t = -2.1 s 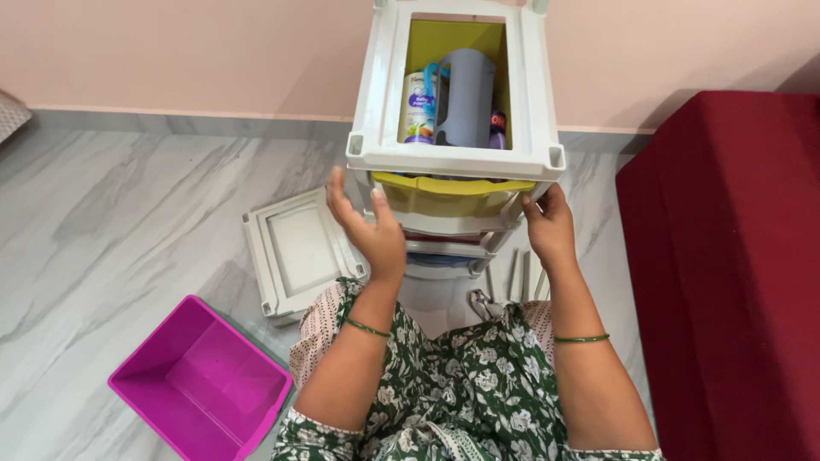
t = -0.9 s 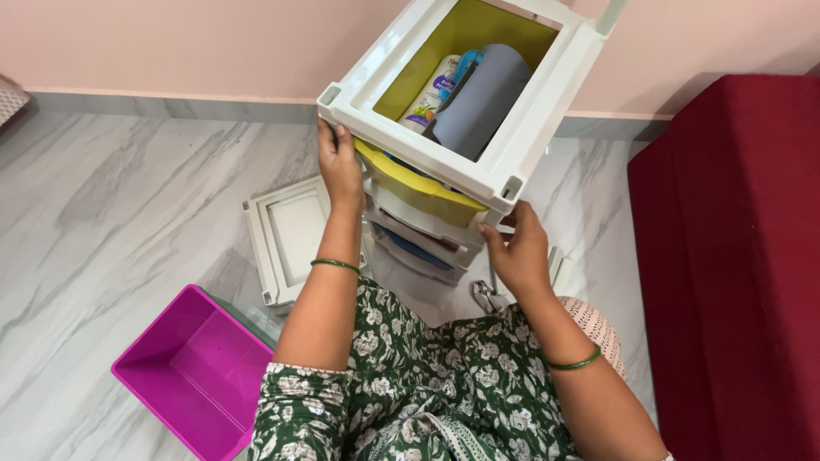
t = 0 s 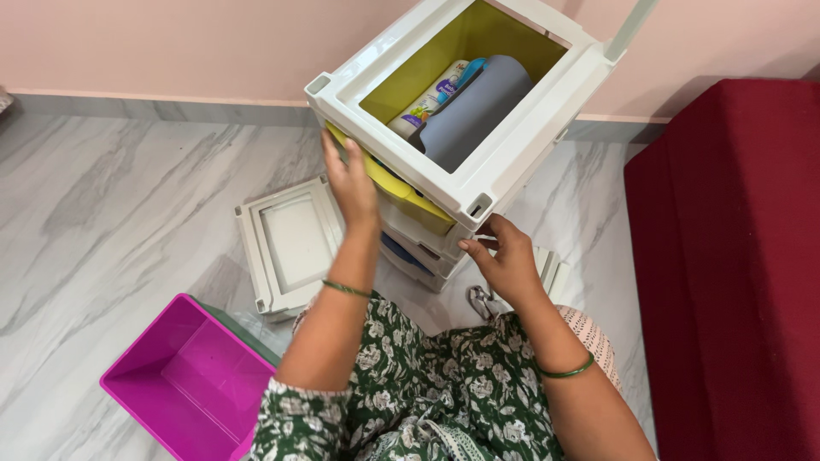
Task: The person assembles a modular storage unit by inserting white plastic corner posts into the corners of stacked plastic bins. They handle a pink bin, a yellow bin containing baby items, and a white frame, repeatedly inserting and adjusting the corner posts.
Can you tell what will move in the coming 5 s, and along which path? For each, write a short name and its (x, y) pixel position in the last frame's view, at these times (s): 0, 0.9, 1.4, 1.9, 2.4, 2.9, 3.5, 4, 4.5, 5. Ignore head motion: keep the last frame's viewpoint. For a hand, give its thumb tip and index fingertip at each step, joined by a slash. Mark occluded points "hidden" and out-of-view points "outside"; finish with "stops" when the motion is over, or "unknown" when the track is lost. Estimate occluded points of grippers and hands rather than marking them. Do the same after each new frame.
white plastic corner post: (632, 27) (632, 27) (632, 27) (632, 27) (632, 27) (632, 27) (665, 55) (658, 39) (633, 58) (628, 65)
left hand: (348, 139)/(326, 125) (487, 228)/(426, 199) (460, 228)/(398, 187) (412, 218)/(354, 161) (376, 217)/(324, 155) (398, 205)/(333, 159) (609, 100)/(613, 64) (617, 95)/(610, 80) (610, 99)/(610, 71) (610, 93)/(614, 73)
right hand: (460, 240)/(474, 217) (499, 207)/(499, 203) (482, 209)/(480, 216) (454, 217)/(456, 226) (431, 231)/(428, 235) (459, 226)/(459, 222) (621, 112)/(616, 91) (622, 98)/(606, 90) (603, 114)/(604, 91) (602, 110)/(605, 87)

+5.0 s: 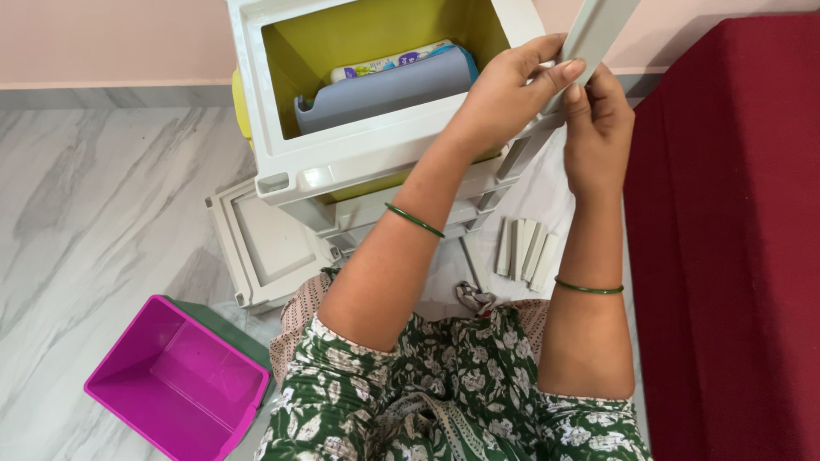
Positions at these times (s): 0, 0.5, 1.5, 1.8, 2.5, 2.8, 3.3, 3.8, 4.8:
white plastic corner post: (594, 36) (614, 31) (607, 33) (608, 32) (605, 36) (612, 35) (614, 35) (620, 27) (796, 72)
left hand: (578, 64)/(581, 39) (575, 77)/(596, 43) (575, 73)/(588, 52) (577, 68)/(587, 40) (576, 68)/(583, 38) (580, 69)/(592, 37) (578, 71)/(590, 36) (586, 58)/(596, 19) (714, 128)/(730, 85)
right hand: (570, 83)/(571, 56) (542, 98)/(586, 62) (550, 97)/(594, 57) (549, 88)/(587, 51) (551, 92)/(590, 54) (556, 90)/(596, 53) (555, 91)/(610, 49) (562, 77)/(624, 35) (674, 129)/(714, 95)

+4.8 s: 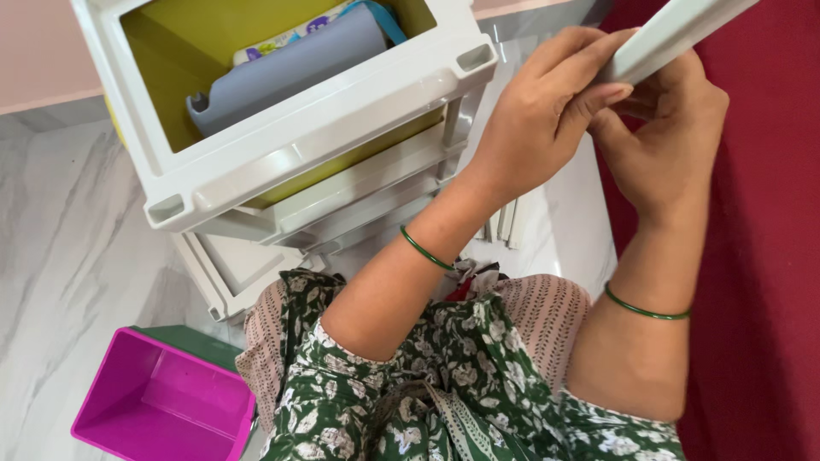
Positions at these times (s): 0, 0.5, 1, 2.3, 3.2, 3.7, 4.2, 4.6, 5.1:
white plastic drawer unit with yellow bin: (307, 115) (307, 115) (307, 115) (307, 115) (307, 115) (334, 116) (311, 136) (309, 142) (299, 146)
white plastic corner post: (673, 32) (606, 129) (534, 186) (490, 211) (488, 220) (485, 226) stops
left hand: (623, 90)/(631, 40) (583, 156)/(587, 135) (520, 208)/(519, 190) (502, 238)/(495, 236) (519, 190)/(507, 169) (435, 179)/(416, 141) (284, 187)/(180, 202) (273, 171)/(162, 189) (300, 145)/(162, 122)
right hand: (589, 93)/(622, 50) (579, 182)/(588, 148) (523, 222)/(525, 209) (495, 241)/(503, 235) (507, 183)/(504, 166) (476, 100)/(476, 69) (463, 104)/(468, 77) (471, 117)/(463, 110) (522, 104)/(504, 87)

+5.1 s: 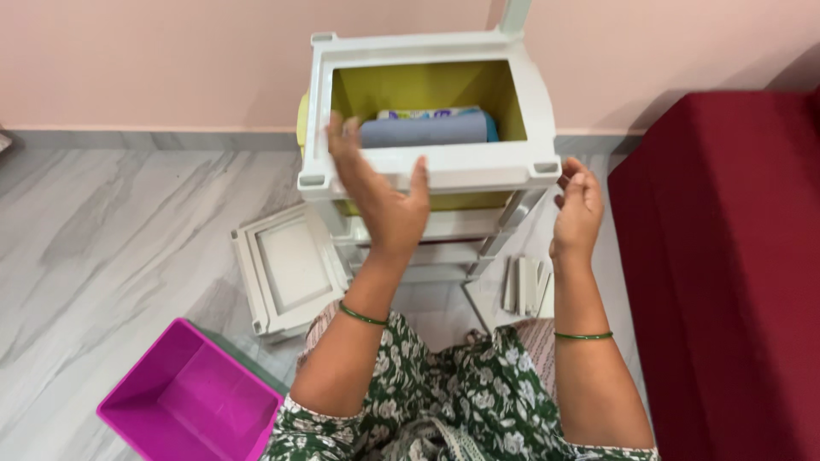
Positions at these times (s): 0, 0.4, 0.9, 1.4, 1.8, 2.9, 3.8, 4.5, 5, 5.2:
white plastic corner post: (515, 15) (509, 10) (525, 9) (532, 14) (541, 10) (549, 8) (552, 9) (577, 23) (610, 56) (627, 69)
left hand: (421, 161)/(353, 123) (506, 59)/(493, 39) (497, 76)/(491, 54) (516, 60)/(507, 44) (522, 43)/(518, 42) (525, 45)/(526, 31) (527, 43)/(527, 20) (554, 46)/(559, 23) (592, 71)/(590, 66) (612, 82)/(611, 74)
right hand: (579, 176)/(566, 163) (557, 89)/(548, 81) (518, 39)/(521, 21) (526, 40)/(516, 53) (532, 31)/(528, 49) (538, 43)/(537, 32) (539, 39)/(544, 17) (567, 42)/(574, 21) (603, 65)/(607, 54) (622, 77)/(624, 69)

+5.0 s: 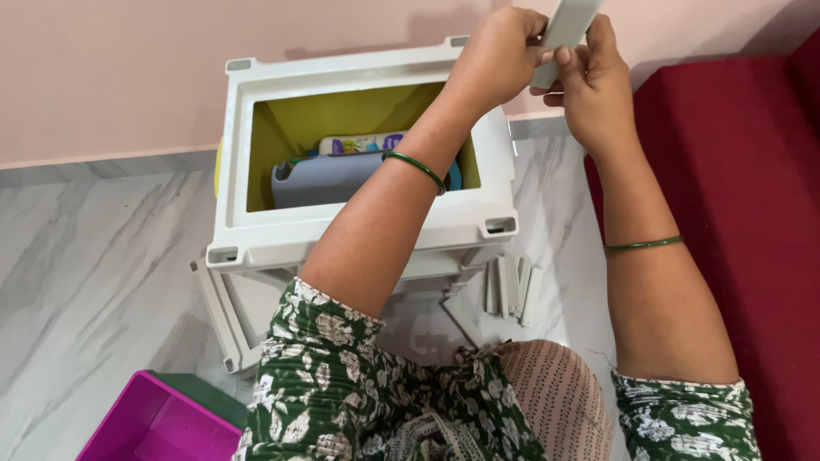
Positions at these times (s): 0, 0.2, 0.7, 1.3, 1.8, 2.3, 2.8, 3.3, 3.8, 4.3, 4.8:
white plastic corner post: (569, 26) (593, 43) (679, 87) (622, 162) (553, 218) (524, 267) (524, 278) (529, 289) stops
left hand: (548, 51)/(544, 44) (573, 66)/(572, 55) (635, 116)/(632, 104) (586, 208)/(594, 179) (543, 256)/(542, 239) (518, 300)/(514, 283) (523, 315)/(516, 300) (523, 315)/(521, 303) (541, 269)/(539, 246) (488, 271)/(489, 240) (253, 212)/(226, 201)
right hand: (561, 43)/(564, 27) (586, 58)/(587, 46) (656, 111)/(662, 85) (606, 200)/(601, 184) (547, 256)/(549, 241) (524, 293)/(525, 292) (522, 310)/(529, 301) (520, 308)/(529, 300) (533, 257)/(532, 240) (490, 232)/(490, 202) (470, 227)/(521, 195)

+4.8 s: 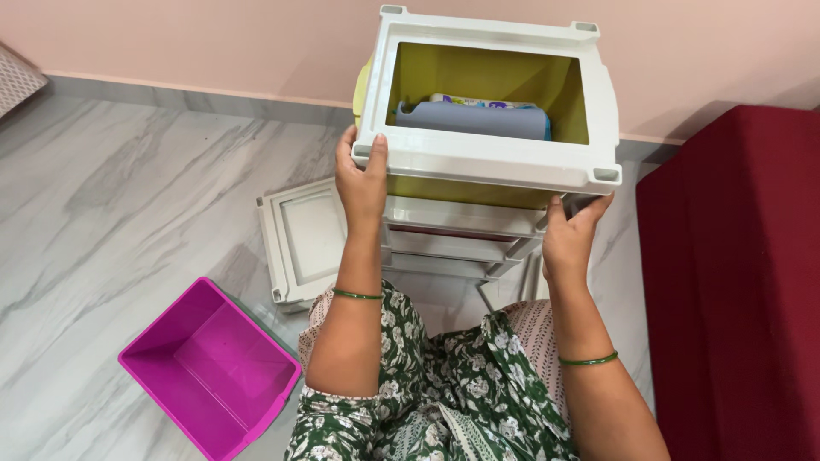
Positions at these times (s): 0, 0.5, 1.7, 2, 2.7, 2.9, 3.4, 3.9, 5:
left hand: (380, 131)/(355, 120) (397, 160)/(369, 143) (335, 98)/(324, 87) (336, 113)/(348, 106) (343, 142)/(350, 148) (358, 152)/(359, 161) (351, 175)/(360, 167) (354, 169)/(361, 146) (360, 170)/(373, 153)
right hand: (554, 197)/(610, 178) (564, 179)/(619, 152) (493, 243)/(516, 222) (441, 258)/(476, 233) (494, 217)/(539, 199) (508, 213)/(555, 192) (553, 214)/(566, 172) (577, 199)/(589, 162) (583, 201)/(589, 162)

